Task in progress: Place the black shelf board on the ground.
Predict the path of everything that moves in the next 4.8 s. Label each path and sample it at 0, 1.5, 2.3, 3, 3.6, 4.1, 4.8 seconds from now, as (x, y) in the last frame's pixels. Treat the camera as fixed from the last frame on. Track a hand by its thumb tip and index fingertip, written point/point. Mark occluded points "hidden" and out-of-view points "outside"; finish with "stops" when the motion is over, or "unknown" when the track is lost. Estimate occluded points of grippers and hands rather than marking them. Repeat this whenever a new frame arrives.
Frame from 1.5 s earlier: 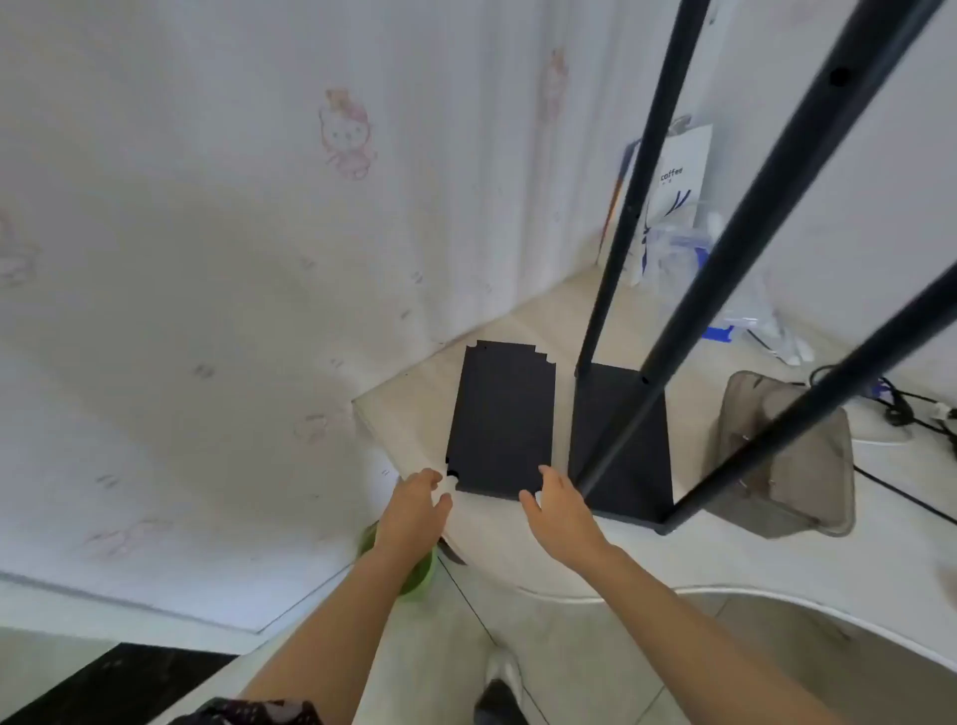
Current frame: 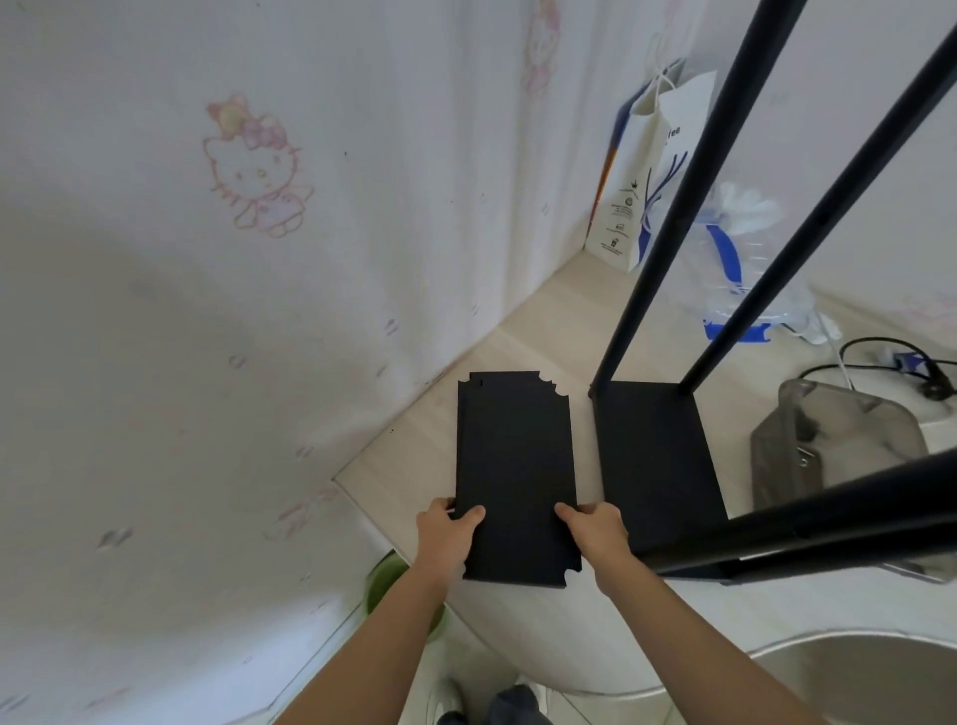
stack of black shelf boards: (516, 477) (469, 679) outside outside outside outside outside
left hand: (476, 507)/(458, 504) outside/(405, 691) outside outside outside outside outside
right hand: (558, 507)/(569, 518) outside outside outside outside outside outside

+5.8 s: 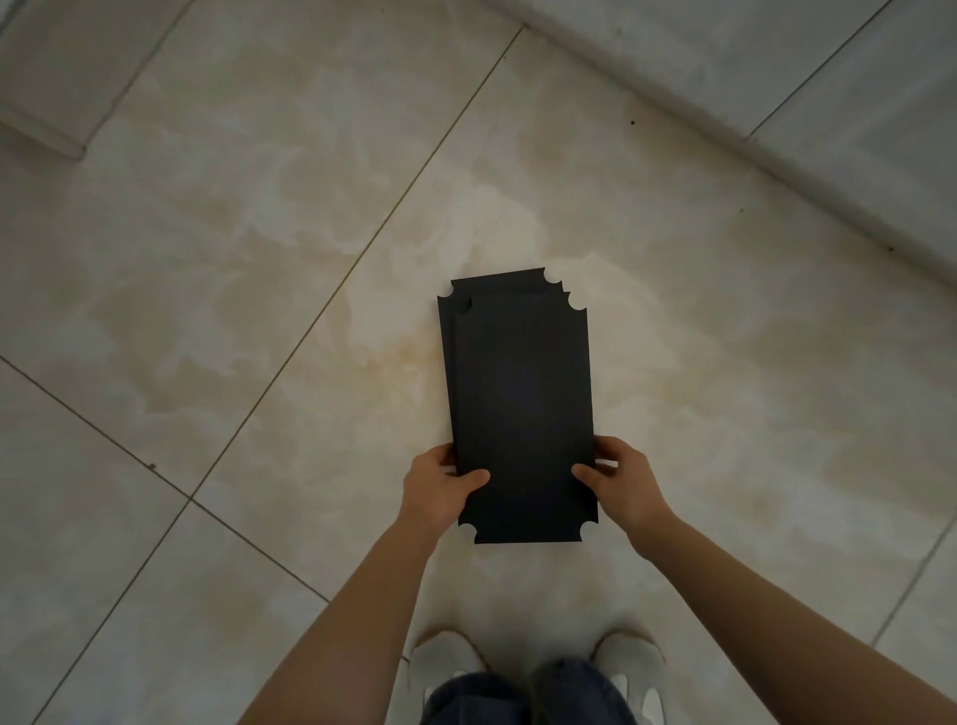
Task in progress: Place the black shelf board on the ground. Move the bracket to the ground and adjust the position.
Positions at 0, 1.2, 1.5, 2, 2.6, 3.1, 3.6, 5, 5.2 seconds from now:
stack of black shelf boards: (520, 408) (462, 497) stops
left hand: (485, 469)/(462, 446) outside/(265, 619) unknown
right hand: (580, 466)/(583, 441) (803, 640)/(742, 524) unknown

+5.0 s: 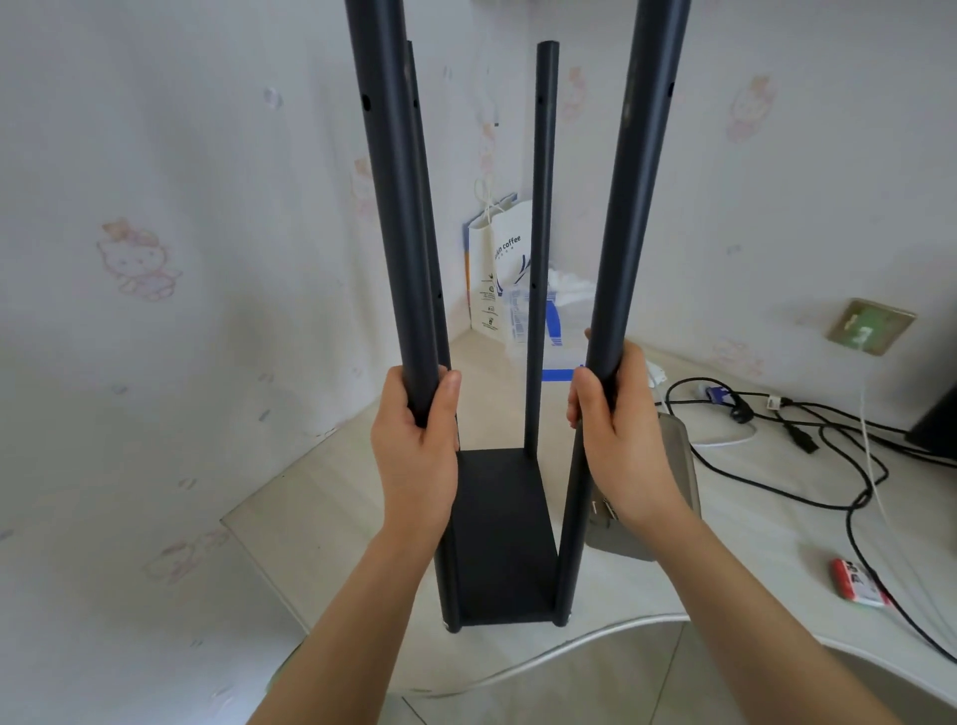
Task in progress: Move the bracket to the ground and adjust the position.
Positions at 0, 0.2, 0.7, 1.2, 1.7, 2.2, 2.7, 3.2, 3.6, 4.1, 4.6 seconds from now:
black four-pole shelf bracket: (504, 535) (500, 560) (462, 660) outside outside outside outside hidden hidden outside outside
left hand: (450, 370)/(448, 382) (422, 371)/(424, 384) (328, 433)/(321, 471) outside unknown
right hand: (581, 369)/(580, 358) (569, 375)/(570, 355) (536, 472)/(535, 447) outside unknown

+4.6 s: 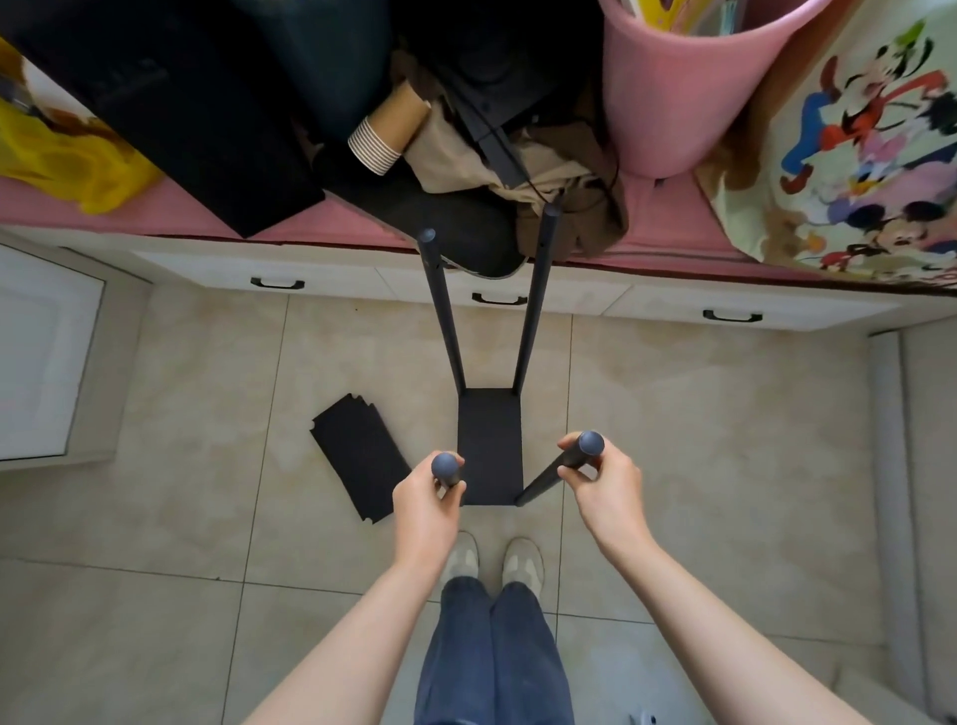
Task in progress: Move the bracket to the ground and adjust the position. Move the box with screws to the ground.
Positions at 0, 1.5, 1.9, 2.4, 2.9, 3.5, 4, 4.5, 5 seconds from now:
black four-pole shelf bracket: (490, 445) (486, 449) (468, 471) stops
left hand: (453, 490)/(462, 470) (433, 594)/(436, 557) (376, 662)/(380, 616) outside outside outside unknown
right hand: (569, 472)/(561, 454) (556, 588)/(548, 551) (552, 636)/(538, 597) outside outside outside outside outside outside

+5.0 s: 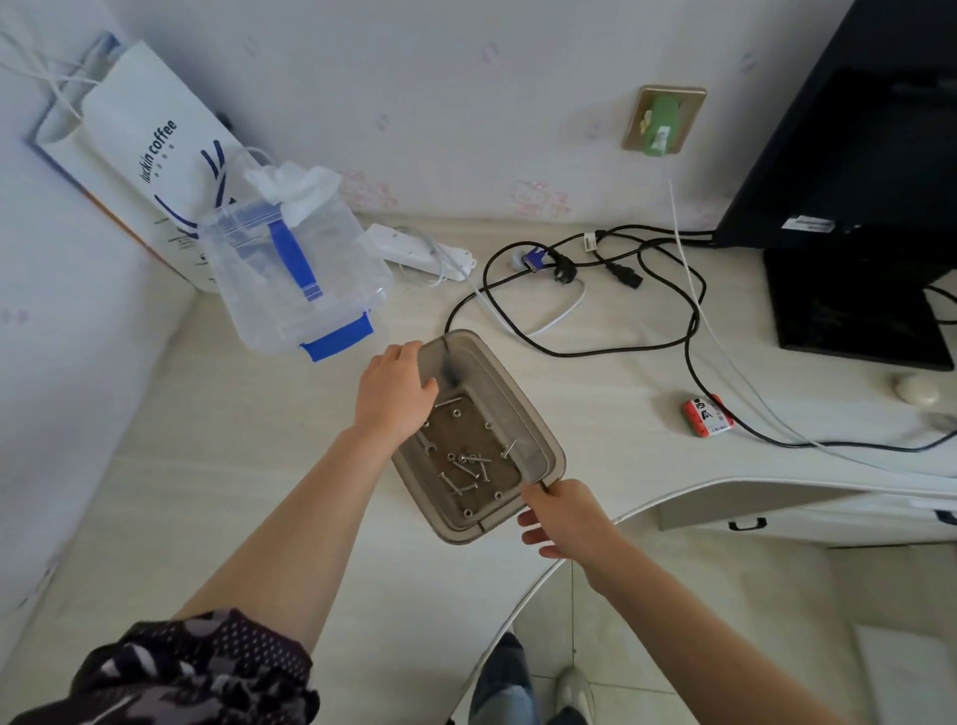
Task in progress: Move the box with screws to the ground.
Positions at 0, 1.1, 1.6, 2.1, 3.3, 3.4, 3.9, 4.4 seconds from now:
translucent gray box with screws: (470, 438) (522, 469) (611, 555) (705, 676) outside outside outside outside
left hand: (431, 373)/(415, 339) (444, 467)/(436, 465) (537, 561)/(531, 549) (648, 689)/(631, 660) outside outside outside outside
right hand: (525, 486)/(524, 504) (631, 461)/(630, 446) (774, 593)/(777, 601) outside outside outside unknown

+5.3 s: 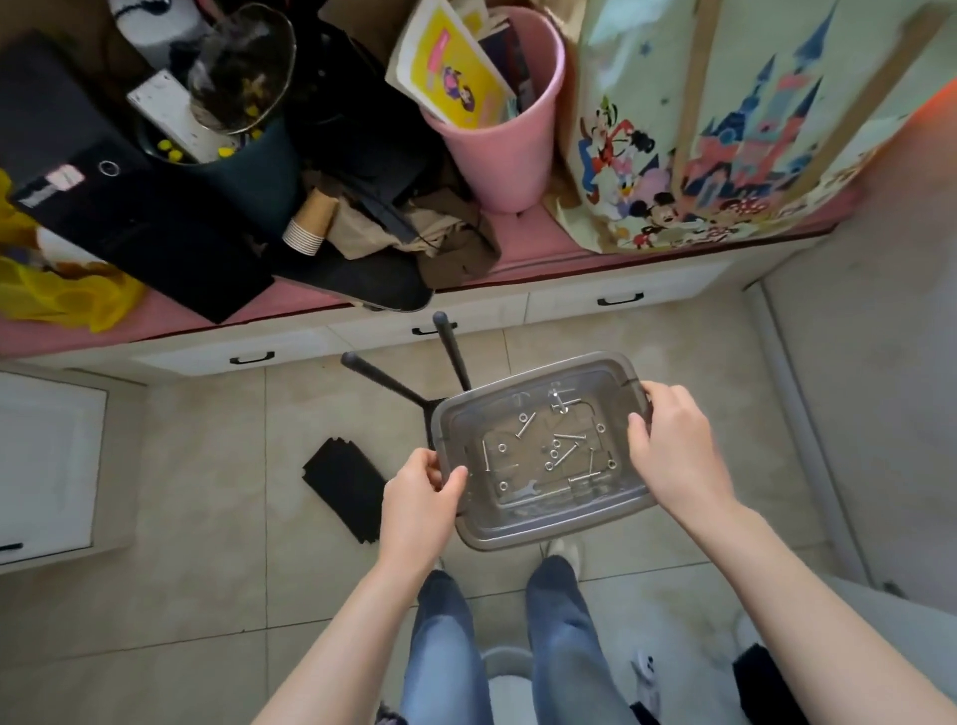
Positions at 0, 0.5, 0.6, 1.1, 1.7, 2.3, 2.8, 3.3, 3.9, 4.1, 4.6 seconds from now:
translucent gray box with screws: (544, 450) (610, 430) (608, 434) (588, 457) (559, 459) (557, 466) (557, 467) (563, 460) stops
left hand: (459, 464)/(446, 471) (561, 449)/(550, 452) (565, 452)/(553, 453) (557, 474)/(549, 479) (535, 481)/(537, 488) (538, 492)/(541, 499) (535, 468)/(530, 466) (533, 462)/(537, 462) (533, 466)/(526, 454) (521, 476)/(516, 465) (472, 523)/(471, 511)
right hand: (639, 412)/(643, 386) (677, 395)/(680, 379) (670, 400)/(672, 386) (630, 424)/(628, 412) (586, 424)/(580, 409) (584, 435)/(577, 421) (575, 478)/(590, 463) (584, 474)/(595, 459) (588, 461)/(605, 460) (580, 459)/(589, 464) (511, 498)/(511, 481)

